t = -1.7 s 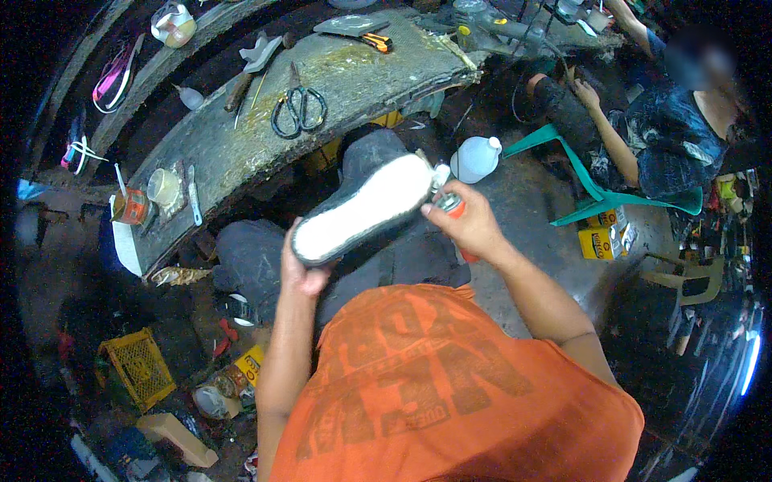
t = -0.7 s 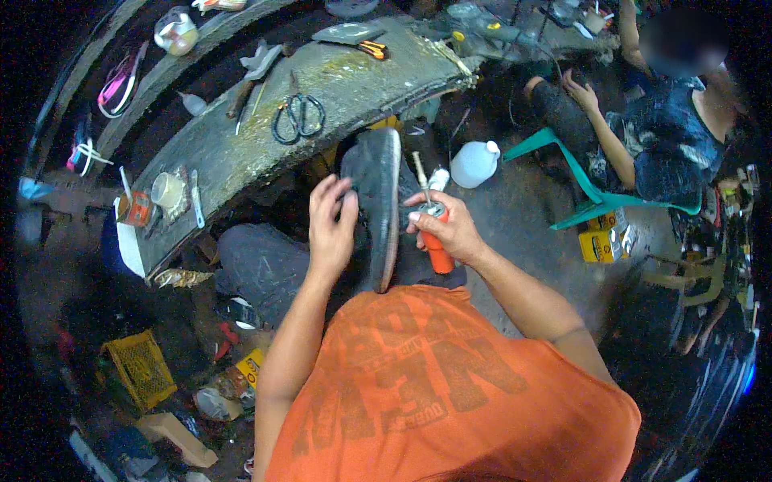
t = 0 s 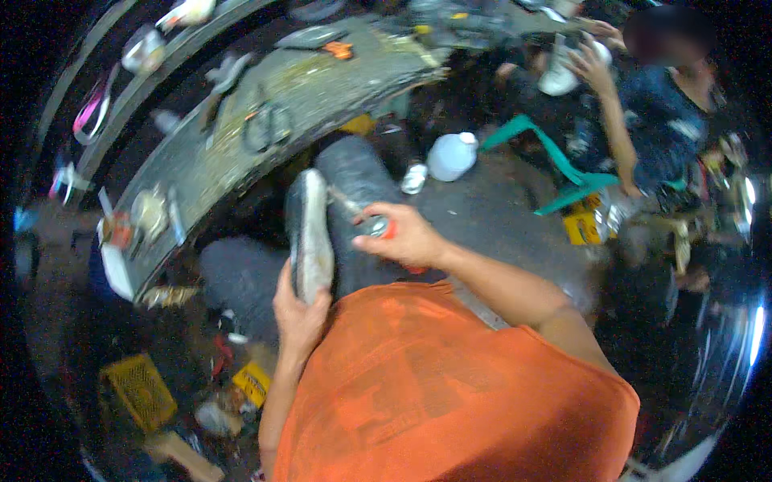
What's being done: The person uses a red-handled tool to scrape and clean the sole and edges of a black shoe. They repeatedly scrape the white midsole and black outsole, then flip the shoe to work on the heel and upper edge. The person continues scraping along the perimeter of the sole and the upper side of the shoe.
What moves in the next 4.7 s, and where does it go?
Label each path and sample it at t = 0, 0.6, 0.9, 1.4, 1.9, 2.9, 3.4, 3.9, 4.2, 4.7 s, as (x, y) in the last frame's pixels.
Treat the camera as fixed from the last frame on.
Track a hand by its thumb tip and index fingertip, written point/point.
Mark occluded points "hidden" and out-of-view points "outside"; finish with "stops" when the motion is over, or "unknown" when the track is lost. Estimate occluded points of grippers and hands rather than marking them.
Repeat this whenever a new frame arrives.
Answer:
black shoe with white sole: (309, 236) (296, 264) (297, 262) (298, 261) (301, 256) (300, 261) (301, 260) (305, 255) (308, 253) (314, 246)
red-orange handled scraping tool: (385, 231) (347, 257) (343, 259) (348, 258) (353, 265) (358, 244) (358, 250) (359, 253) (358, 251) (361, 260)
left hand: (318, 288)/(294, 255) (314, 306)/(274, 272) (316, 303)/(277, 269) (317, 302)/(283, 267) (313, 297)/(285, 264) (318, 282)/(295, 253) (319, 280)/(299, 252) (322, 273)/(300, 245) (324, 268)/(303, 241) (329, 262)/(307, 231)
right hand: (356, 243)/(358, 225) (329, 275)/(336, 254) (327, 275)/(332, 255) (336, 274)/(339, 253) (340, 277)/(343, 256) (336, 258)/(351, 242) (340, 266)/(348, 245) (339, 268)/(346, 247) (340, 266)/(347, 246) (344, 271)/(352, 249)

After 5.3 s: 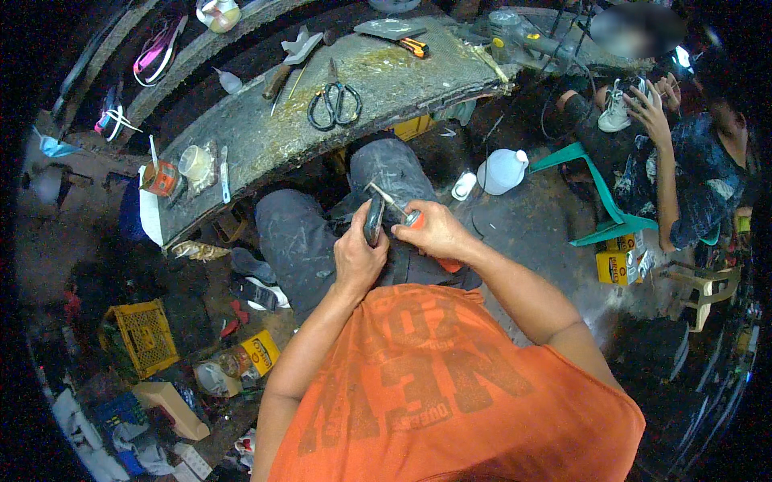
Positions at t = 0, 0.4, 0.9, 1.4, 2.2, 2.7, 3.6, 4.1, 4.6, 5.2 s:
black shoe with white sole: (373, 219) (375, 220) (377, 218) (394, 202) (402, 201) (399, 178) (398, 185) (401, 183) (396, 180) (377, 187)
red-orange handled scraping tool: (422, 229) (420, 228) (424, 227) (439, 221) (441, 227) (452, 220) (446, 213) (443, 210) (430, 206) (431, 198)
left hand: (381, 229)/(367, 199) (382, 232)/(369, 200) (387, 230)/(369, 195) (392, 215)/(390, 173) (391, 210)/(402, 173) (390, 188)/(390, 157) (385, 199)/(394, 167) (384, 197)/(399, 165) (388, 191)/(391, 161) (378, 202)/(374, 154)
right hand: (394, 233)/(407, 219) (395, 237)/(406, 219) (397, 233)/(409, 218) (411, 218)/(424, 218) (417, 228)/(428, 214) (428, 196)/(434, 202) (418, 193)/(430, 201) (415, 198)/(425, 203) (406, 201)/(416, 194) (426, 163)/(427, 180)

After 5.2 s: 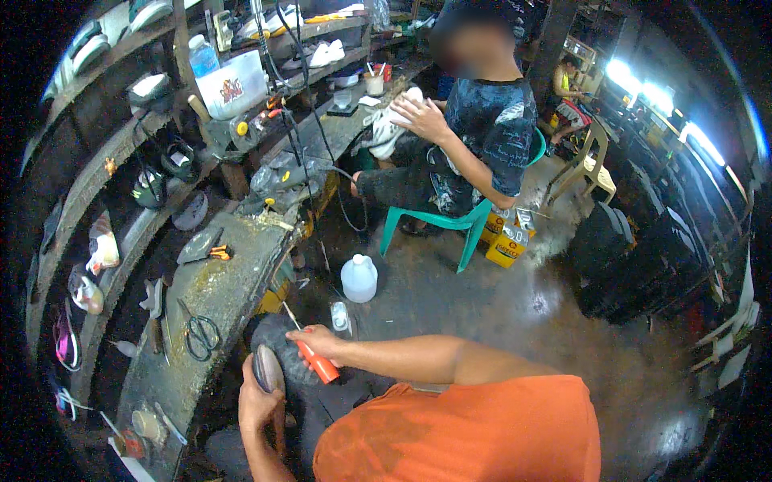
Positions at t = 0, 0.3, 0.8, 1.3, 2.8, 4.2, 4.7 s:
black shoe with white sole: (269, 374) (272, 375) (273, 374) (273, 377) (287, 377) (285, 374) (276, 385)
red-orange handled scraping tool: (310, 353) (310, 353) (312, 353) (311, 355) (310, 336) (311, 360) (307, 361)
left hand: (278, 383)/(250, 353) (281, 395)/(251, 355) (283, 386)/(251, 351) (284, 404)/(247, 356) (296, 399)/(266, 353) (295, 398)/(262, 352) (288, 404)/(248, 368)
right hand: (286, 333)/(298, 342) (286, 334)/(298, 343) (285, 335)/(297, 341) (282, 337)/(295, 343) (296, 354)/(299, 336) (304, 374)/(300, 354) (294, 379)/(295, 357)

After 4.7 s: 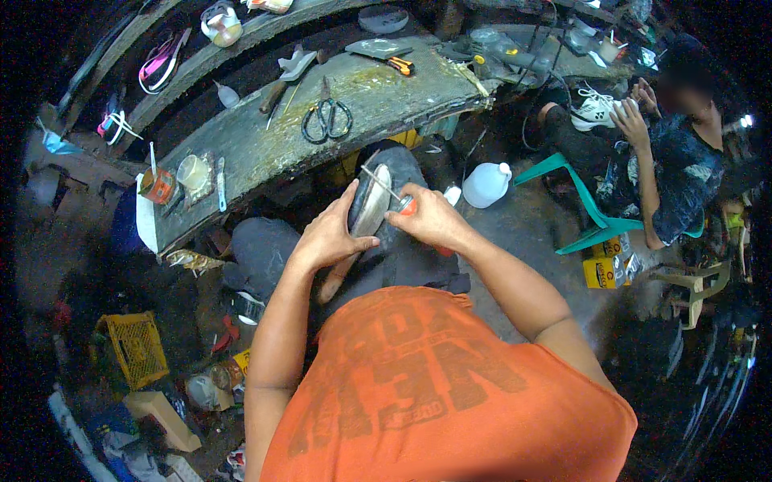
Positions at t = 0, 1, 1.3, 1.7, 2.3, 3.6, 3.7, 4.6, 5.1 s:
black shoe with white sole: (365, 212) (362, 213) (360, 214) (365, 208) (391, 227) (398, 228) (399, 229) (395, 227) (360, 235)
red-orange handled scraping tool: (414, 212) (393, 216) (390, 216) (411, 209) (461, 147) (454, 139) (454, 139) (440, 141) (469, 177)
left hand: (361, 237)/(352, 178) (354, 232)/(346, 189) (358, 232)/(343, 190) (360, 237)/(352, 188) (381, 260)/(379, 216) (387, 258)/(384, 223) (388, 259)/(384, 223) (386, 260)/(381, 223) (354, 218)/(354, 219)
right hand: (390, 218)/(404, 200) (380, 224)/(390, 204) (374, 226)/(385, 206) (383, 186)/(396, 186) (467, 116)/(468, 127) (463, 110)/(465, 116) (462, 112)/(464, 116) (448, 113)/(449, 116) (463, 147)/(466, 147)

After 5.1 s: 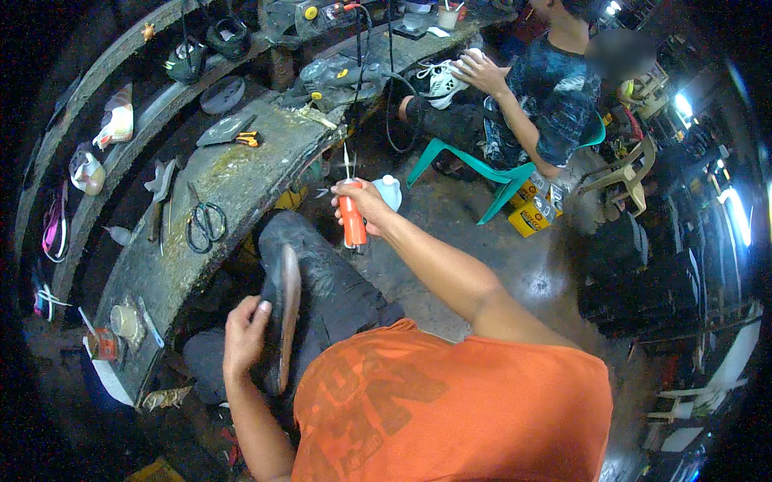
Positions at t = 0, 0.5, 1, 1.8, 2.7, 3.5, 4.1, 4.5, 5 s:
black shoe with white sole: (280, 316) (260, 303) (235, 291) (292, 397) (274, 315) (280, 314) (276, 318) (277, 317) (276, 311)
red-orange handled scraping tool: (351, 212) (327, 259) (323, 256) (312, 289) (310, 309) (305, 302) (318, 311) (322, 317) (314, 315)
left hand: (266, 305)/(268, 304) (215, 283)/(240, 274) (184, 290)/(212, 258) (245, 397)/(274, 390) (246, 306)/(258, 299) (257, 306)/(268, 300) (263, 312)/(275, 304) (263, 308)/(275, 300) (260, 307)/(271, 297)
right hand: (332, 189)/(336, 186) (305, 274)/(304, 255) (297, 258)/(299, 243) (292, 304)/(290, 285) (304, 333)/(301, 311) (304, 319)/(295, 296) (321, 322)/(314, 301) (325, 326)/(317, 309) (316, 324)/(311, 305)

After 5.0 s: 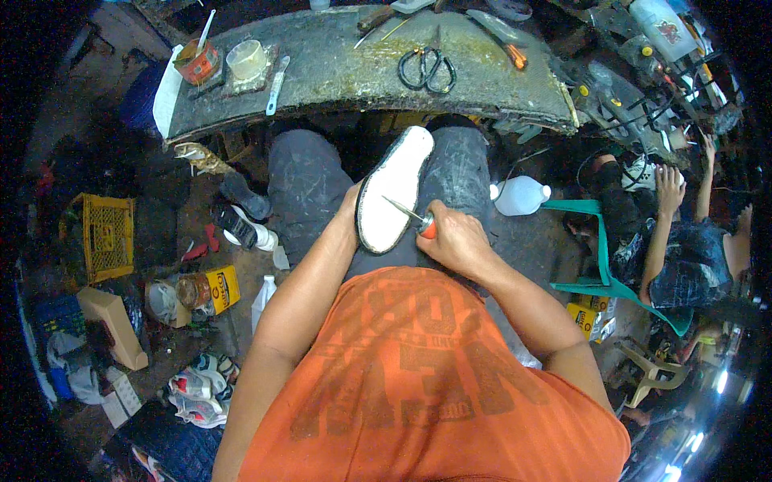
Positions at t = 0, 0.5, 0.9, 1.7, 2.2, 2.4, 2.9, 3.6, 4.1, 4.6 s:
black shoe with white sole: (393, 190) (392, 190) (393, 189) (387, 192) (379, 188) (378, 188) (376, 184) (382, 189) (384, 193) (389, 195)
red-orange handled scraping tool: (431, 228) (425, 234) (419, 231) (405, 222) (408, 235) (410, 237) (420, 218) (430, 203) (435, 206) (429, 213)
left hand: (384, 173)/(401, 176) (384, 176)/(399, 177) (385, 174)/(397, 175) (394, 162)/(407, 159) (393, 180)/(405, 159) (391, 180)/(406, 158) (402, 177)/(413, 152) (387, 172)/(402, 163) (378, 178)/(392, 181) (382, 179)/(398, 180)
right hand: (425, 236)/(437, 218) (418, 242)/(429, 226) (414, 241)/(424, 223) (408, 228)/(413, 211) (408, 235)/(409, 218) (409, 241)/(408, 219) (415, 226)/(423, 205) (425, 217)/(433, 196) (429, 218)/(435, 194) (427, 220)/(433, 202)

